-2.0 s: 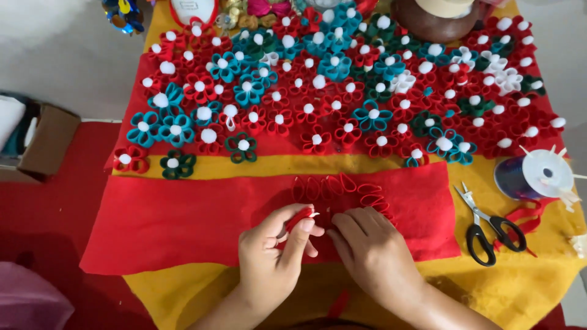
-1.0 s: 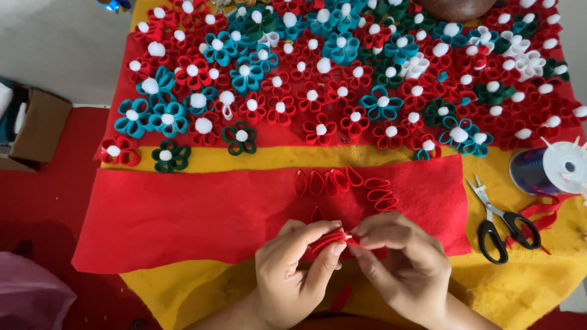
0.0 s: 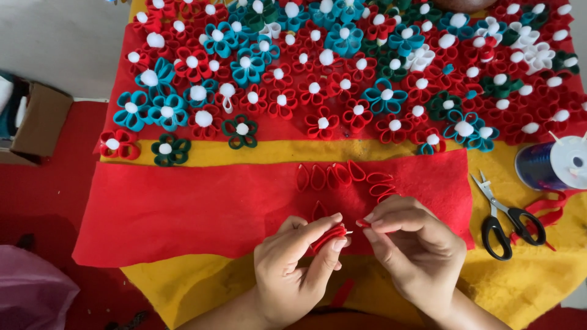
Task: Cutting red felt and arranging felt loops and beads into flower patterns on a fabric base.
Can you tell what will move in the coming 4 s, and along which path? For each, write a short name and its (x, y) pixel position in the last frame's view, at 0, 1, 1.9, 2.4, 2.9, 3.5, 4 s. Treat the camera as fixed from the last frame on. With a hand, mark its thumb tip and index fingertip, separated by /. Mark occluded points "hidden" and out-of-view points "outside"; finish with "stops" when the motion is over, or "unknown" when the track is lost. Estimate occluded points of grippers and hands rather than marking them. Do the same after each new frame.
bunch of red felt loops: (329, 237) (326, 232) (336, 228) (344, 246) (358, 255) (360, 270) (366, 269)
red felt loop: (363, 223) (342, 232) hidden hidden hidden hidden hidden
left hand: (338, 241)/(338, 220) (335, 234)/(335, 216) (340, 252)/(336, 201) (340, 262)/(351, 228) (354, 270)/(351, 242) (360, 286)/(360, 258) (358, 265)/(356, 265)
right hand: (369, 233)/(375, 229) (345, 254)/(352, 246) (350, 241)/(363, 237) (348, 252)/(355, 226) (357, 265)/(367, 241) (366, 281)/(366, 258) (367, 273)/(370, 268)

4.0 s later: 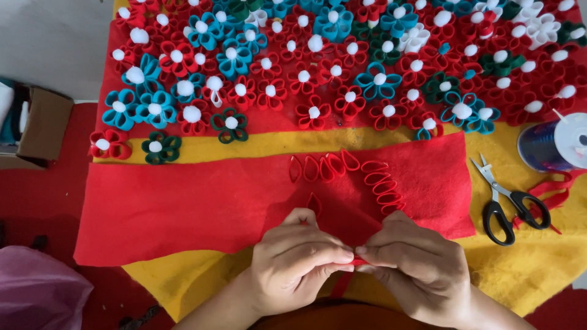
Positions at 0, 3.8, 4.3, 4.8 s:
bunch of red felt loops: (357, 261) hidden hidden (209, 297)
small white tape strip: hidden outside outside (532, 203)
right hand: (359, 265)/(361, 260) outside outside (547, 205)/(551, 209)

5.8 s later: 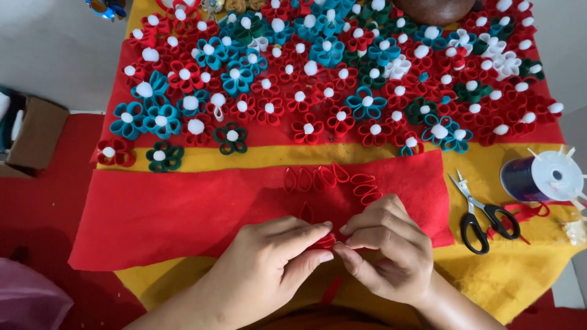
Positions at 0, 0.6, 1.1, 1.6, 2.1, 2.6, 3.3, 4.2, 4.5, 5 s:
bunch of red felt loops: (324, 242) (330, 243) (332, 236) (333, 237) (331, 239) (335, 237) (336, 240) (337, 238) (329, 230) (332, 233)
small white tape strip: (338, 243) (344, 247) (347, 244) (350, 246) (349, 244) (350, 244) (355, 244) (359, 237) stops
black-handled scissors: (477, 211) (477, 211) (477, 211) (477, 211) (477, 211) (477, 211) (477, 211) (477, 211) (477, 211) (502, 206)
left hand: (327, 254)/(331, 226) (332, 252)/(333, 232) (336, 242)/(339, 229) (337, 246)/(338, 224) (338, 254)/(335, 225) (340, 246)/(337, 228) (342, 243)/(344, 232) (341, 238)/(342, 230) (337, 236)/(337, 223) (343, 234)/(340, 224)
right hand: (337, 251)/(348, 246) (342, 255)/(356, 251) (347, 257)/(356, 250) (348, 258)/(357, 253) (348, 251)/(359, 248) (349, 253)/(360, 250) (355, 254)/(364, 249) (371, 239)/(381, 235) (475, 231)/(498, 215) (500, 229)/(519, 214)

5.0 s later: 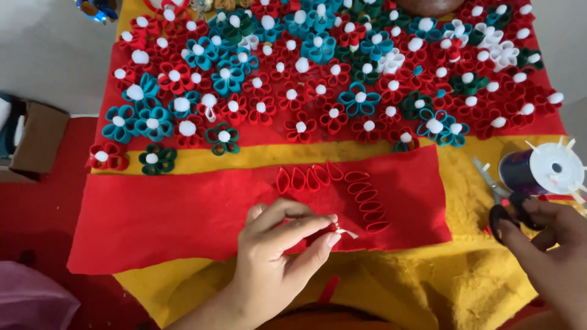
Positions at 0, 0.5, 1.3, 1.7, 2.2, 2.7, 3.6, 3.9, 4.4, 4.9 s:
bunch of red felt loops: (325, 231) (333, 235) (336, 246) (338, 248) (346, 249) (303, 222) (253, 212) (262, 224) (290, 232) (292, 230)
red felt loop: (301, 207) (301, 207) (301, 207) (301, 207) (301, 207) (301, 207) (301, 207) (298, 210) (315, 224) (314, 227)
small white tape strip: (348, 233) (357, 234) (368, 246) (373, 248) (377, 238) (471, 184) (449, 161) stops
black-handled scissors: (503, 199) (392, 268) (371, 265) (373, 265) (378, 268) (479, 215) (459, 191) stops
left hand: (336, 232)/(333, 222) (348, 237)/(345, 234) (356, 249)/(351, 243) (358, 250)/(355, 244) (362, 248)/(361, 243) (321, 223)/(319, 210) (255, 216)/(247, 191) (269, 226)/(266, 209) (289, 235)/(293, 226) (295, 229)/(295, 224)
right hand: (502, 222)/(521, 206) (388, 306)/(394, 268) (376, 314)/(371, 287) (378, 315)/(371, 290) (378, 312)/(382, 298) (463, 243)/(488, 212) (292, 268)/(279, 231) (299, 227)/(298, 216) (320, 224)/(318, 216) (316, 226)/(316, 222)

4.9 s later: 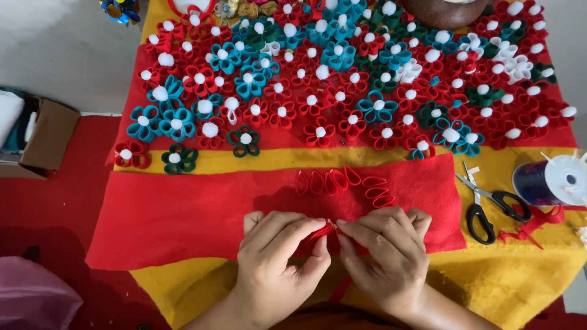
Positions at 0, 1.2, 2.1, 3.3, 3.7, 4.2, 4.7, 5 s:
bunch of red felt loops: (319, 232) (321, 233) (328, 234) (334, 235) (327, 233) (328, 233) (331, 232) (316, 229)
left hand: (322, 231)/(323, 225) (324, 234)/(324, 224) (332, 233)/(330, 229) (335, 230)/(333, 223) (327, 240)/(332, 210) (339, 255)/(336, 209) (318, 235)/(335, 212) (317, 233)/(324, 207)
right hand: (341, 229)/(341, 225) (334, 253)/(344, 227) (348, 232)/(349, 231) (342, 233)/(343, 233) (339, 228)/(340, 225) (342, 237)/(342, 224) (350, 239)/(350, 227) (343, 233)/(343, 214)

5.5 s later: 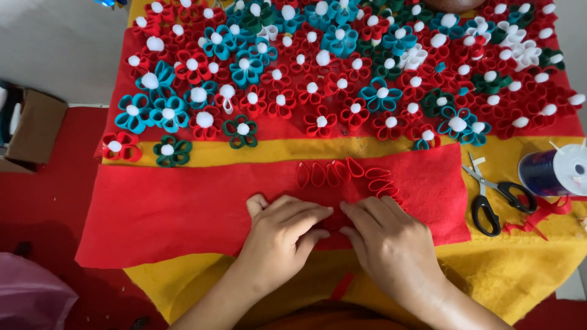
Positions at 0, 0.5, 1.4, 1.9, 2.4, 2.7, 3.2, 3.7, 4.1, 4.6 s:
bunch of red felt loops: (328, 223) (333, 226) (328, 221) (341, 220) (345, 229) (340, 223) (329, 224) (329, 228) (334, 220) (336, 213)
left hand: (324, 226)/(331, 214) (325, 227)/(329, 221) (326, 232)/(323, 208) (340, 227)/(334, 202) (330, 221)/(336, 222) (332, 229)/(340, 220) (338, 240)/(318, 208) (330, 237)/(319, 217) (322, 224)/(323, 218) (331, 223)/(329, 199)
right hand: (345, 224)/(344, 206) (345, 216)/(347, 224) (342, 216)/(337, 210) (366, 215)/(349, 211) (372, 225)/(352, 225) (361, 239)/(361, 209) (367, 233)/(346, 218) (345, 233)/(337, 206) (332, 231)/(332, 196) (335, 227)/(337, 192)

